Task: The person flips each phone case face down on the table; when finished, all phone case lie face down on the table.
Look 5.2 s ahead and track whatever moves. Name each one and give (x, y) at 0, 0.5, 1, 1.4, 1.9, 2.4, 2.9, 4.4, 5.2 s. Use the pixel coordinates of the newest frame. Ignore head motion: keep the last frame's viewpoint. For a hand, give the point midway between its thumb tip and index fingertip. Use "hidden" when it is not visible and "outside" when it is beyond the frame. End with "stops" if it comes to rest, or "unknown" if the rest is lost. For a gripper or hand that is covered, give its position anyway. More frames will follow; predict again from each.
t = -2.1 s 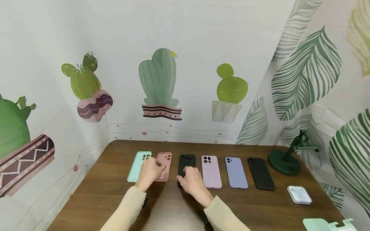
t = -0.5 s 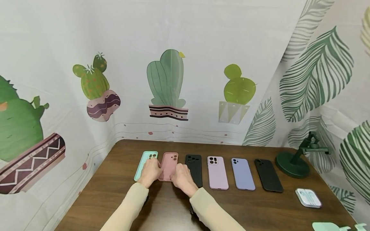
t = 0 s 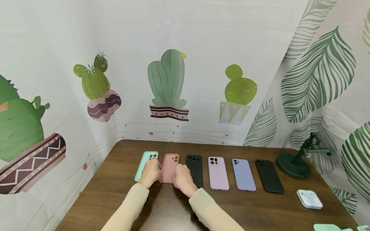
left hand: (161, 172) (161, 173) (165, 173) (167, 172) (169, 171) (172, 172) (173, 170) (162, 168) (163, 173)
right hand: (176, 179) (176, 179) (176, 180) (177, 180) (175, 178) (175, 177) (171, 172) (171, 182) (177, 183)

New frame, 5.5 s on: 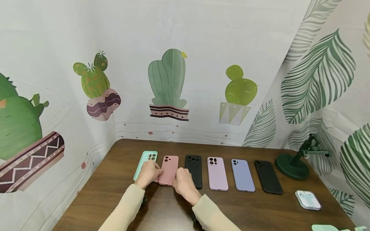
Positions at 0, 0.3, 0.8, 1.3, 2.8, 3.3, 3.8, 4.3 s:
left hand: (163, 173) (163, 173) (163, 173) (152, 169) (137, 170) (137, 171) (142, 170) (143, 170)
right hand: (176, 183) (176, 183) (176, 183) (162, 177) (153, 176) (151, 176) (149, 175) (147, 175)

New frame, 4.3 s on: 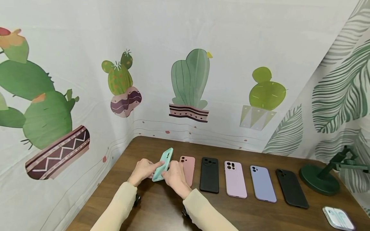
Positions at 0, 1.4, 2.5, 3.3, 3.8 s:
left hand: (160, 169) (158, 166) (151, 166) (152, 169) (152, 169)

